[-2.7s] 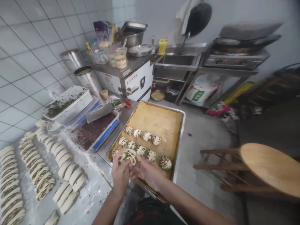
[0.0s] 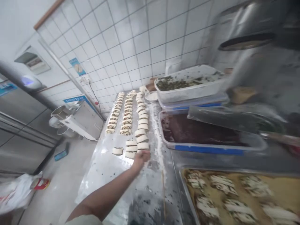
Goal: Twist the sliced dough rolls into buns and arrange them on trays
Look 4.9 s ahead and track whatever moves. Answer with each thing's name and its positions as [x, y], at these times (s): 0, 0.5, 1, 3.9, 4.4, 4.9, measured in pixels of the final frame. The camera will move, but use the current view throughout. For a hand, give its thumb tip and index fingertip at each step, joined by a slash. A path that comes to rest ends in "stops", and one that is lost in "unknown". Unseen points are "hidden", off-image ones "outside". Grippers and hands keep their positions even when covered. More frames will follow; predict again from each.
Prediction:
herb-filled dough roll: [110, 131] [114, 132] [119, 134] outside stops
herb-filled dough roll: [126, 131] [126, 131] [126, 131] [126, 131] [126, 132] [140, 141]

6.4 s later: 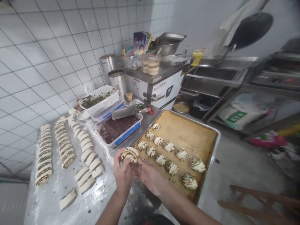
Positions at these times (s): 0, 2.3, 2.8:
herb-filled dough roll: [129, 156] hidden [162, 132]
herb-filled dough roll: hidden [74, 155] [115, 167]
left hand: [130, 161]/[132, 158] [72, 151]/[71, 151] [105, 175]/[110, 168]

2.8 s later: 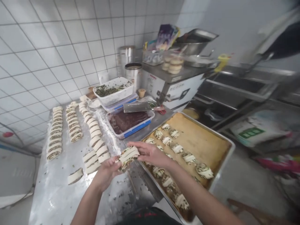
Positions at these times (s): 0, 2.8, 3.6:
herb-filled dough roll: [76, 136] [76, 136] [83, 136]

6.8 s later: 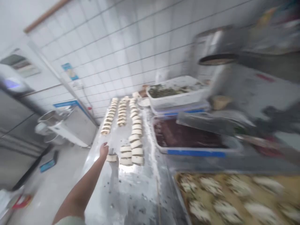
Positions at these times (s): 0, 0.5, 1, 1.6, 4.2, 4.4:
herb-filled dough roll: [105, 131] [110, 132] [118, 133] [201, 224] outside outside

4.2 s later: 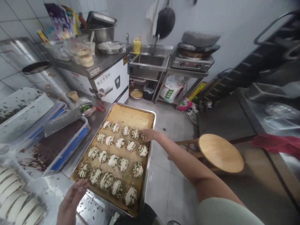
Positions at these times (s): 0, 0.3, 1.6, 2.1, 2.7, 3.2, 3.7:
herb-filled dough roll: outside outside outside outside outside [41, 210] [80, 175]
left hand: [84, 186]/[84, 180] [82, 189]/[82, 183] outside unknown

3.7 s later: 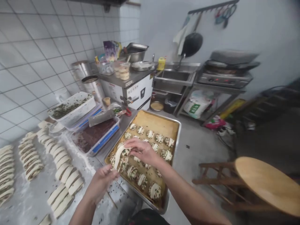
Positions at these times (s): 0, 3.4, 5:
herb-filled dough roll: [121, 157] hidden [136, 122]
herb-filled dough roll: [5, 196] [53, 172] [106, 162]
left hand: [118, 171]/[119, 169] [31, 176]/[35, 172] [103, 172]/[106, 166]
right hand: [131, 152]/[126, 147] [79, 154]/[79, 148] [110, 170]/[109, 175]

